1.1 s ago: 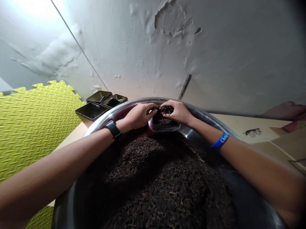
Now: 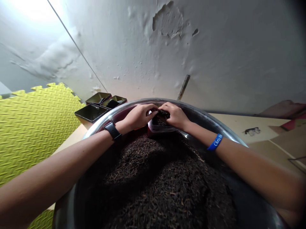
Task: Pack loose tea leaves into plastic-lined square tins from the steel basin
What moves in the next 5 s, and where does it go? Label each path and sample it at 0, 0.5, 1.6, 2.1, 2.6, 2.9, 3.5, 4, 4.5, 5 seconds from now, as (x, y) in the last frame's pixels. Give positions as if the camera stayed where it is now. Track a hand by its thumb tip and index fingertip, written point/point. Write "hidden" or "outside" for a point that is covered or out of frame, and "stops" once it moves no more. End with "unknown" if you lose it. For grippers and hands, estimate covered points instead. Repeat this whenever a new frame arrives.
handful of dark tea leaves: hidden hidden hidden hidden hidden hidden hidden (147, 174) (148, 177) (161, 124)
left hand: (157, 113)/(160, 109) (157, 113)/(159, 110) (154, 111)/(159, 109) (152, 111)/(157, 110) (151, 110)/(158, 110) (150, 110)/(157, 110) (150, 109)/(157, 110) stops
right hand: (159, 117)/(157, 111) (159, 118)/(155, 112) (163, 114)/(156, 114) (155, 123)/(147, 122) (140, 190)/(134, 161) (140, 196)/(137, 169) (154, 205)/(141, 188) (154, 202)/(141, 186) (158, 205)/(144, 192) (156, 140)/(151, 135)

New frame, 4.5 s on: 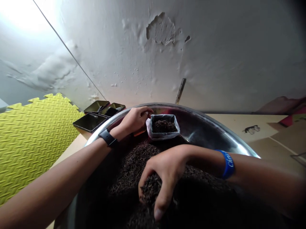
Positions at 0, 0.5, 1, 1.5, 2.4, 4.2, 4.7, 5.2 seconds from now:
clear plastic liner bag: (163, 129) (163, 129) (163, 129) (163, 129) (163, 129) (164, 128) (164, 126) (164, 121)
handful of dark tea leaves: (152, 189) (162, 133) (162, 121) (160, 123) (159, 127) (167, 124) stops
right hand: (164, 222)/(148, 206) (157, 149)/(151, 144) (158, 123)/(156, 116) (155, 126)/(154, 118) (153, 127)/(149, 118) (173, 117)/(165, 120) (168, 120)/(172, 123) (174, 111)/(179, 111)

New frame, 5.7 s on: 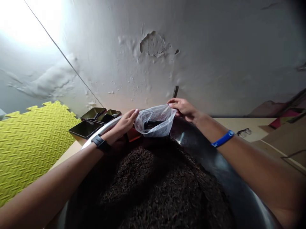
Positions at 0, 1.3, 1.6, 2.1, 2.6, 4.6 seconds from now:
clear plastic liner bag: (155, 123) (156, 121) (155, 126) (155, 125) (157, 122) (155, 129)
left hand: (141, 111)/(142, 115) (142, 121)/(146, 110) (152, 138)/(156, 116) (148, 119)/(150, 119) (152, 126)/(152, 126) (133, 127)/(134, 126)
right hand: (169, 105)/(168, 104) (174, 104)/(170, 98) (164, 109)/(161, 110) (156, 132)/(153, 121) (155, 127)/(155, 125) (155, 125)/(156, 125)

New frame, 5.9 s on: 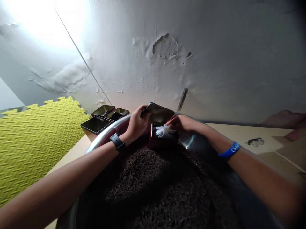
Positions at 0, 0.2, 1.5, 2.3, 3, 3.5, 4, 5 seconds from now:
black tin lid with gold underside: (159, 114) (160, 118) (159, 127) (157, 127) (156, 126) (157, 126) (157, 127) (159, 125)
left hand: (151, 111)/(152, 109) (152, 113)/(151, 110) (157, 125)/(158, 118) (156, 118)/(159, 115) (154, 117)/(155, 116) (158, 120)/(158, 119) (148, 111)/(155, 115) (157, 120)/(159, 117)
right hand: (170, 128)/(167, 127) (169, 131)/(170, 131) (163, 125)/(161, 118) (161, 126)/(164, 125) (161, 125)/(165, 126) (163, 127)/(161, 122) (162, 129)/(164, 126) (166, 126)/(164, 122)

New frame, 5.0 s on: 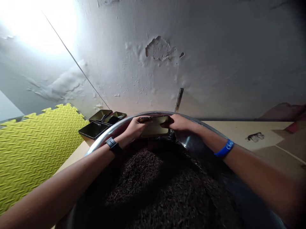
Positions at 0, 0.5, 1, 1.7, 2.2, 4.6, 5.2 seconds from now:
black tin lid with gold underside: (155, 126) (160, 121) (162, 131) (163, 131) (161, 132) hidden (288, 147)
dark red square tea tin: (93, 132) (93, 132) (93, 132) (93, 132) (93, 132) (54, 120) (168, 122)
black tin lid with gold underside: hidden hidden hidden hidden hidden (41, 94) (162, 105)
left hand: (153, 121)/(154, 118) (150, 127)/(161, 119) (159, 139)/(163, 128) (156, 133)/(160, 122) (155, 132)/(155, 122) (157, 146)/(158, 144) (149, 149)/(148, 138)
right hand: (162, 127)/(160, 123) (173, 123)/(162, 119) (171, 146)/(163, 123) (162, 101)/(172, 117) (156, 118)/(159, 123) (64, 104)/(73, 108) (173, 108)/(173, 111)

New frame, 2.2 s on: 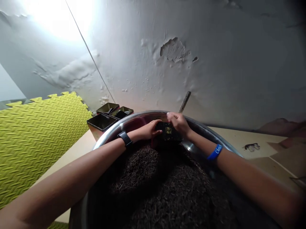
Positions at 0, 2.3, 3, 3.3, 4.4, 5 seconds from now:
black tin lid with gold underside: (168, 131) hidden (282, 157) stops
dark red square tea tin: (100, 125) (71, 108) (176, 123) (189, 128) (187, 128) (165, 135)
black tin lid with gold underside: hidden (66, 80) (175, 106) (189, 112) (188, 113) (163, 124)
left hand: (163, 131)/(163, 121) (163, 144)/(163, 143) (153, 146)/(152, 136) (154, 146)/(153, 136) unknown
right hand: (168, 117)/(169, 122) (85, 93)/(92, 98) (185, 110)/(185, 113) (199, 109)/(200, 116) (197, 111)/(195, 115) (174, 126)/(174, 129)

